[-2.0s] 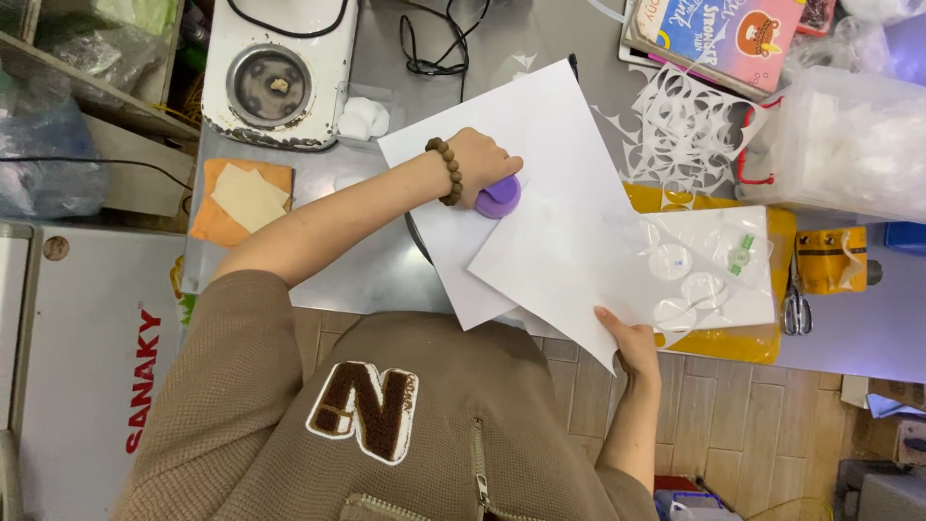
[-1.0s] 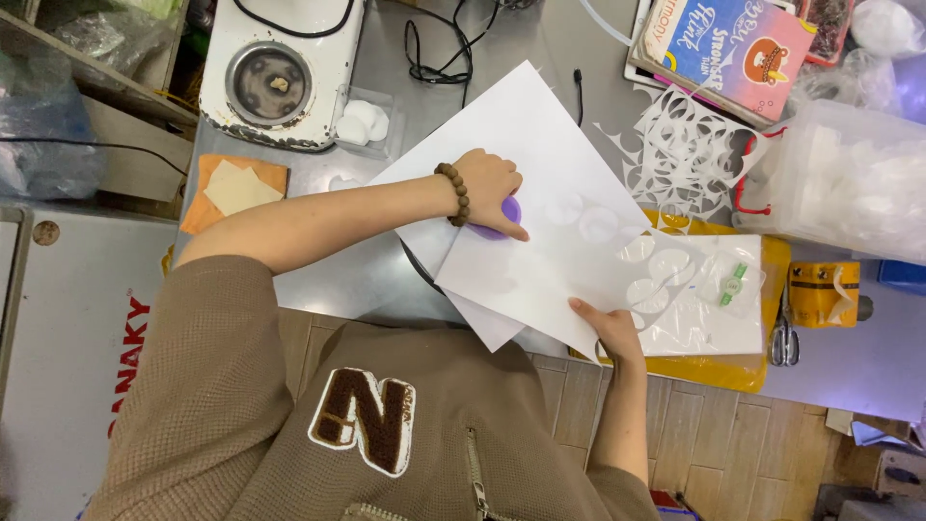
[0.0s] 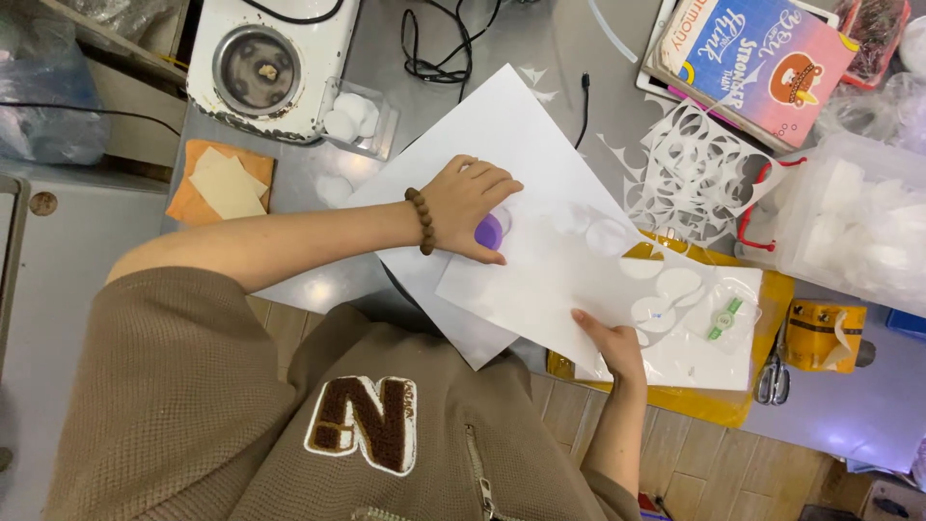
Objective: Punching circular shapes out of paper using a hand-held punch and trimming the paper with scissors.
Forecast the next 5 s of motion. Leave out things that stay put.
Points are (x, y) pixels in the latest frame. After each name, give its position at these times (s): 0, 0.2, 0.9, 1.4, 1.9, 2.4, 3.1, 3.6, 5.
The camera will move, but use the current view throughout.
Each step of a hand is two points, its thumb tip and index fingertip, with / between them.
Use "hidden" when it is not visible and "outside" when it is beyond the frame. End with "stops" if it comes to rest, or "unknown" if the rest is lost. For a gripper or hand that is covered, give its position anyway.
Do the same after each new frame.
white paper sheet with circular holes: (564, 282) (569, 269) (562, 262) (589, 260) (579, 229) (581, 228) (642, 247) (588, 240) (550, 233)
plain white backing sheet: (485, 181) (485, 181) (485, 181) (485, 181) (485, 181) (485, 181) (485, 181) (474, 196) (477, 183)
left hand: (499, 262)/(514, 186) (497, 260)/(517, 182) (490, 250)/(505, 199) (509, 247)/(533, 151) (512, 247)/(535, 159) (485, 198)/(513, 165) (481, 237)/(492, 180) (500, 246)/(501, 185) (507, 228)/(499, 190)
right hand: (578, 311)/(589, 293) (581, 303)/(592, 288) (575, 288)/(585, 273) (604, 289)/(614, 277) (594, 266)/(603, 256) (594, 260)/(602, 252) (625, 278)/(635, 277) (577, 281)/(574, 284) (559, 281)/(567, 277)

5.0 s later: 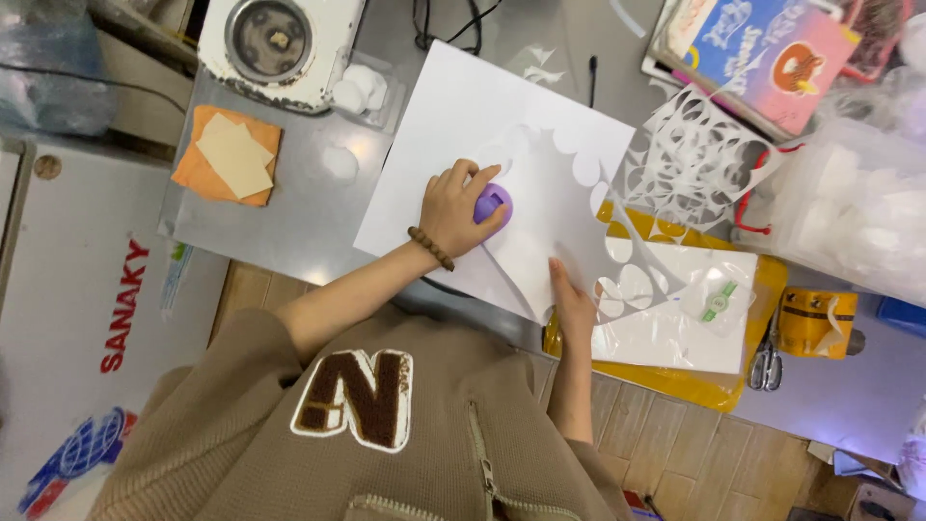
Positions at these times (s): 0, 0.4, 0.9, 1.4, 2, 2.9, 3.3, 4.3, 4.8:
purple circle punch: (489, 207) (494, 191) (496, 189) (499, 194) (493, 204) (500, 194) stops
white paper sheet with circular holes: (547, 220) (536, 187) (526, 165) (531, 167) (528, 180) (530, 153) (525, 153) (516, 144) (524, 150)
left hand: (506, 210)/(499, 171) (527, 188)/(497, 120) (520, 176)/(487, 130) (520, 179)/(491, 144) (485, 176)/(488, 177) (522, 179)/(499, 148) (523, 183)/(497, 151) (505, 183)/(494, 180) (516, 175)/(497, 170)
right hand: (555, 267)/(563, 264) (549, 232)/(555, 243) (535, 214)/(538, 219) (538, 222)/(543, 220) (538, 238)/(539, 233) (548, 209)/(547, 234) (533, 228)/(540, 238) (527, 232)/(530, 246) (525, 224)/(531, 237)

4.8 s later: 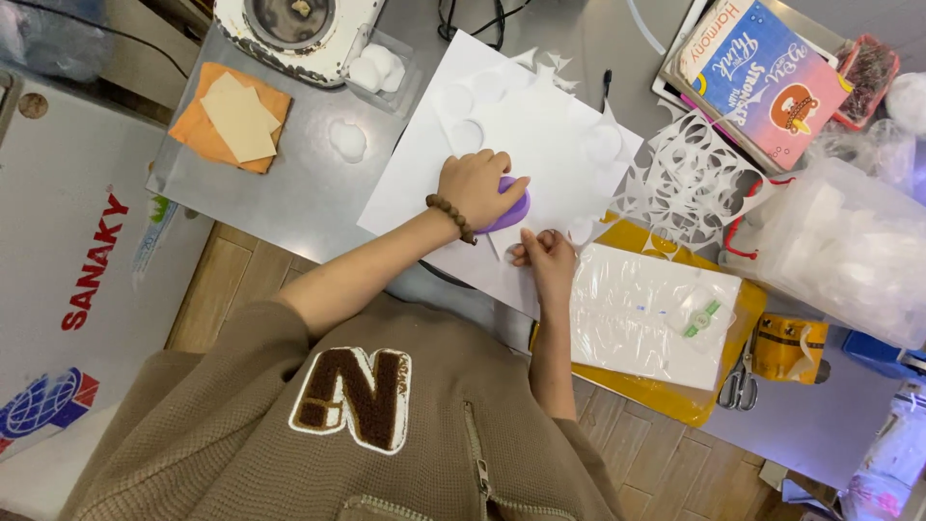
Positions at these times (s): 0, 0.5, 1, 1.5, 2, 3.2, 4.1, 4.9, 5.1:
purple circle punch: (506, 204) (511, 207) (510, 212) (508, 220) (506, 218) (509, 214) (505, 239) stops
white paper sheet with circular holes: (532, 159) (540, 153) (537, 153) (546, 168) (553, 178) (645, 240) (690, 289) (584, 127) (559, 116)
metal scissors: (739, 381) (739, 381) (739, 381) (739, 381) (739, 381) (739, 381) (739, 381) (702, 385) (717, 407)
plain white backing sheet: (470, 156) (470, 156) (475, 166) (470, 180) (474, 250) stops
left hand: (522, 184)/(503, 176) (530, 187)/(511, 174) (536, 217)/(530, 196) (529, 226)/(529, 204) (524, 231)/(525, 210) (536, 195)/(522, 188) (603, 329)/(559, 308) (591, 229)/(554, 247) (599, 215)/(557, 237)
right hand: (525, 232)/(530, 245) (532, 222)/(561, 215) (591, 274)/(575, 274) (588, 198)/(609, 200) (570, 189)/(587, 212) (624, 255)/(619, 289) (735, 302)/(743, 271) (691, 401)/(735, 382) (712, 418)/(724, 400)

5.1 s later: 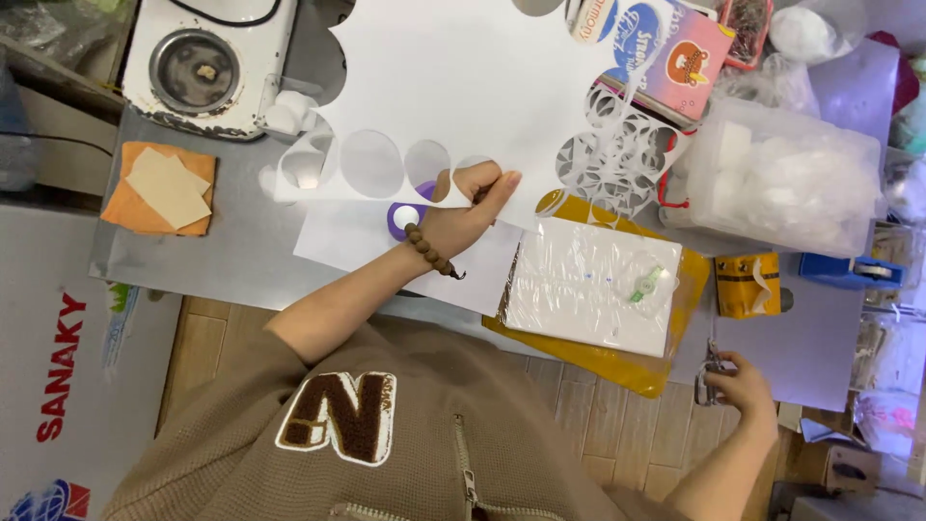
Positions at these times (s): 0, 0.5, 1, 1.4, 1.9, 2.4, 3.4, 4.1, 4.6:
purple circle punch: (412, 216) (412, 216) (412, 216) (412, 216) (412, 216) (412, 216) (412, 216) (452, 203) (452, 207)
white paper sheet with circular holes: (449, 87) (463, 83) (471, 84) (492, 92) (503, 102) (515, 112) (573, 244) (585, 225) (566, 201)
metal scissors: (709, 365) (524, 286) (526, 261) (541, 259) (553, 251) (555, 255) hidden (614, 285) (614, 285)
left hand: (520, 178)/(489, 208) (526, 149)/(497, 183) (526, 149)/(502, 183) (547, 156)/(515, 191) (560, 178)/(525, 208) (561, 197)/(534, 224) (484, 282)/(454, 270) (485, 176)/(467, 163) (485, 178)/(481, 157)
right hand: (705, 376)/(713, 357) (511, 308)/(507, 259) (505, 274)/(508, 244) (518, 272)/(520, 242) (531, 256)/(531, 244) (538, 244)/(534, 236) (569, 298)/(579, 290) (549, 258)/(559, 253) (536, 237)/(541, 238)

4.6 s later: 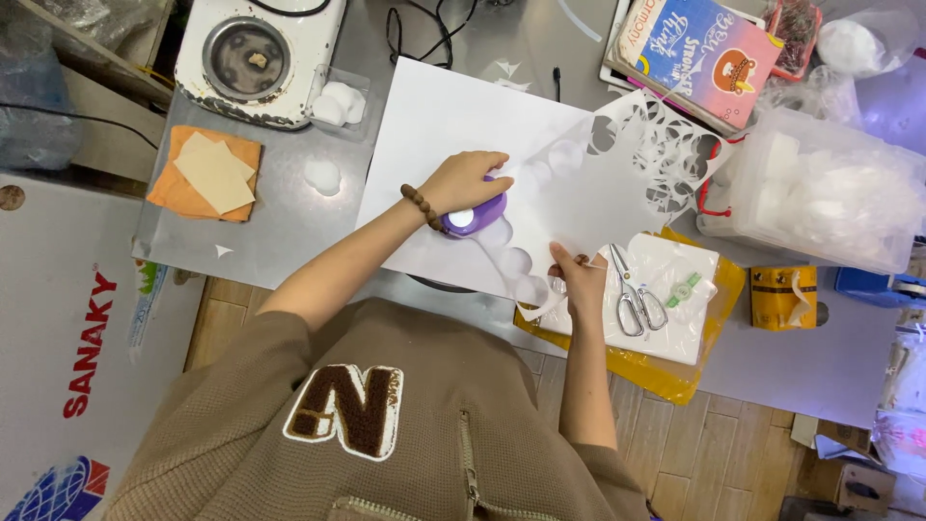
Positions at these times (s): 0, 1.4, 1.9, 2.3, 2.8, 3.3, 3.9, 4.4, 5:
purple circle punch: (476, 211) (482, 209) (480, 202) (487, 200) (487, 203) (480, 205) (484, 207) (497, 207) (450, 171)
white paper sheet with circular holes: (586, 210) (594, 215) (560, 218) (551, 225) (553, 236) (557, 224) (622, 273) (658, 283) (655, 264)
left hand: (508, 184)/(504, 162) (507, 182)/(489, 161) (503, 191)/(479, 168) (513, 203)/(468, 188) (505, 215)/(469, 200) (500, 206)/(468, 194) (494, 206)/(479, 178) (494, 227)/(486, 180) (427, 156)/(436, 167)
right hand: (554, 244)/(558, 245) (570, 247)/(592, 260) (533, 252)/(552, 262) (527, 260)/(545, 270) (527, 272)/(541, 285) (527, 263)/(540, 277) (610, 300)/(614, 313) (642, 303)/(650, 315) (637, 292)/(700, 295)

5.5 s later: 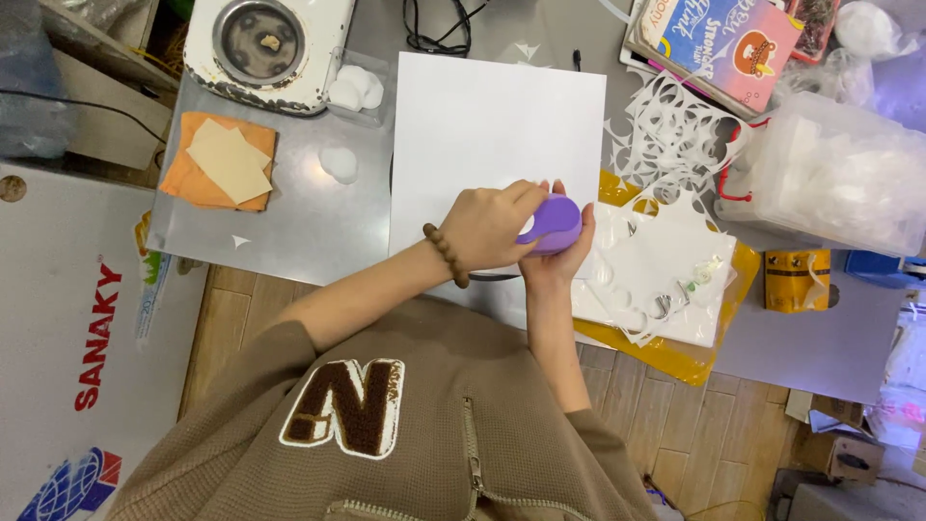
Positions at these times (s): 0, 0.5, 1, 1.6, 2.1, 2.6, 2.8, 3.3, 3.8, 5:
purple circle punch: (550, 224) (524, 166) (500, 153) (472, 148) stops
stack of white paper circles: hidden (551, 227) (551, 254) (529, 255) (506, 261) (536, 270) (532, 266) (522, 255) (511, 243) (474, 228)
white paper circle: (507, 204) (507, 204) (507, 204) (507, 204) (507, 204) (507, 204) (507, 204) (505, 206) (513, 231) (473, 226)
left hand: (538, 241)/(544, 202) (497, 142)/(508, 141) (517, 189)/(509, 133) (514, 253)/(516, 242) (425, 189)/(402, 172) (355, 184)/(336, 160) (355, 186)/(343, 177) (431, 202)/(424, 183) (493, 246)/(505, 221) (458, 237)/(483, 203)
right hand: (598, 206)/(557, 177) (600, 215)/(575, 181) (609, 232)/(554, 195) (567, 220)/(528, 208) (525, 229)/(496, 217) (540, 234)/(529, 226) (516, 212)/(533, 200) (489, 209)/(511, 191) (525, 217)/(529, 210) (530, 231)/(490, 213)

